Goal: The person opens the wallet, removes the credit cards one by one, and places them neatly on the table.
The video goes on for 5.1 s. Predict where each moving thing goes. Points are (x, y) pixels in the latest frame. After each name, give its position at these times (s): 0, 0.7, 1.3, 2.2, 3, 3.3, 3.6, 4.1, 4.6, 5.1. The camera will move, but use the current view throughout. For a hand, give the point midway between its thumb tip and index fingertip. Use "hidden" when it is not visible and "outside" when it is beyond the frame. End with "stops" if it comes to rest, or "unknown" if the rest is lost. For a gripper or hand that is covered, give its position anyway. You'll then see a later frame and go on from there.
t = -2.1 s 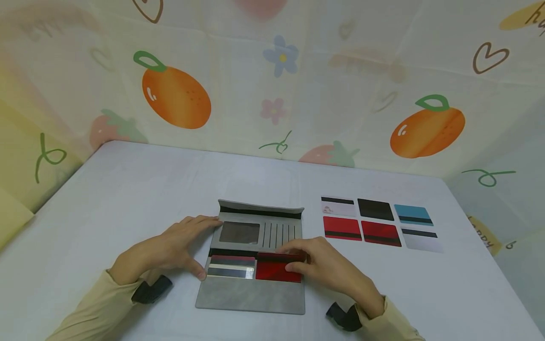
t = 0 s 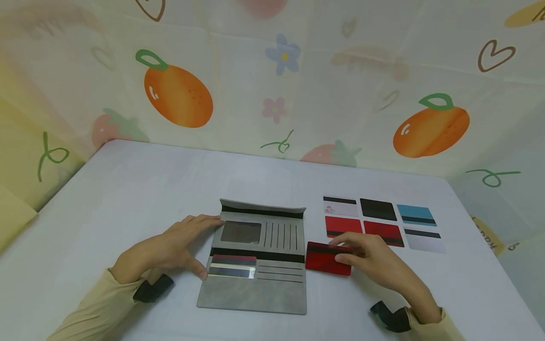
red card with dark stripe: (329, 259) (339, 257) (347, 256) stops
right hand: (326, 251) (335, 248) (343, 246) (347, 248) (347, 250) (346, 250) (346, 249) (339, 248) (323, 250) (301, 247)

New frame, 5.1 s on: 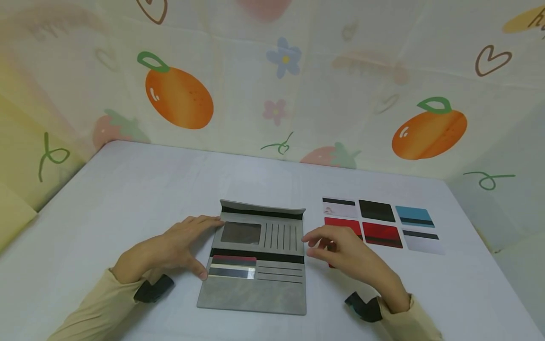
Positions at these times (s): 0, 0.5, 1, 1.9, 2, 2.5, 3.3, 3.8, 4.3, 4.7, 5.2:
right hand: (300, 248) (278, 250) (264, 250) (251, 253) (249, 254) (246, 257) (242, 259) (242, 257) (244, 251) stops

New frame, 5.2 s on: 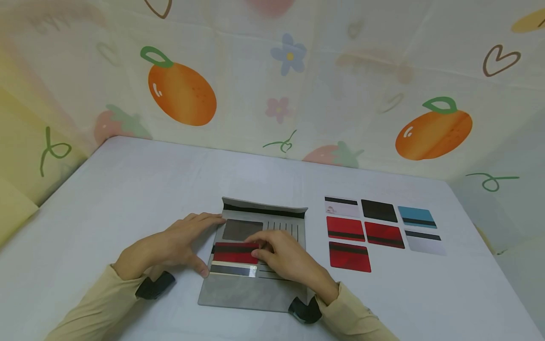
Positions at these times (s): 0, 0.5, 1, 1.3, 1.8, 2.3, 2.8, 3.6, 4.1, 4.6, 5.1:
red card with dark stripe: (236, 253) (239, 247) (237, 251) (242, 250) (246, 251) (255, 249) (277, 248) (305, 254) (322, 257) (344, 258) (363, 255)
right hand: (244, 248) (247, 239) (242, 246) (246, 244) (245, 244) (253, 241) (276, 241) (304, 246) (322, 249) (341, 250) (359, 246)

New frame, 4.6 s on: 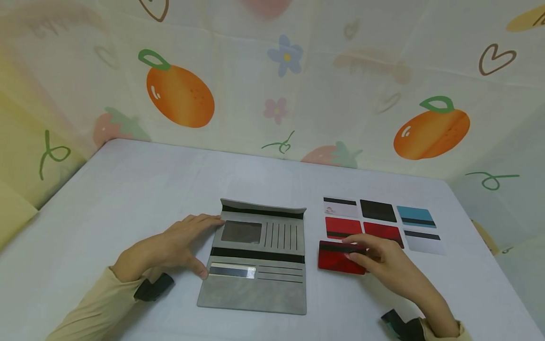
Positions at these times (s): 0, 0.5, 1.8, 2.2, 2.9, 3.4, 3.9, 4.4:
red card with dark stripe: (342, 258) (362, 255) (395, 259) (393, 262) stops
right hand: (340, 250) (358, 246) (390, 249) (389, 253) (391, 252) (391, 249) (381, 250) (365, 247)

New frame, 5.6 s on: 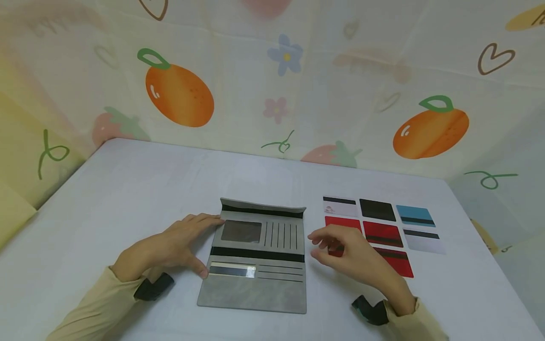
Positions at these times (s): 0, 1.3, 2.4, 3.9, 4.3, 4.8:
right hand: (306, 246) (256, 264) (244, 272) (240, 269) (239, 263) (239, 265)

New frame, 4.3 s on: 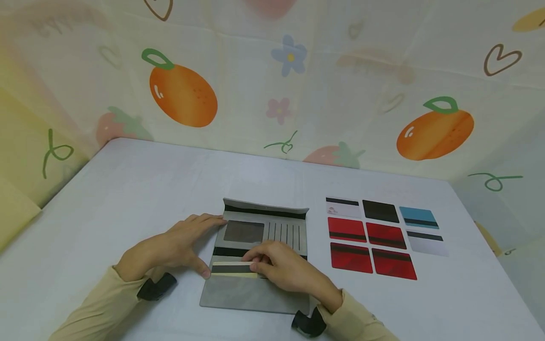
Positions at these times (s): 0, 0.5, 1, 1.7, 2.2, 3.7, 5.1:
gold card with dark stripe: (234, 269) (234, 269) (235, 268) (238, 259) (236, 261) (280, 245) (340, 246)
right hand: (242, 263) (242, 265) (241, 265) (246, 251) (242, 256) (282, 236) (342, 238)

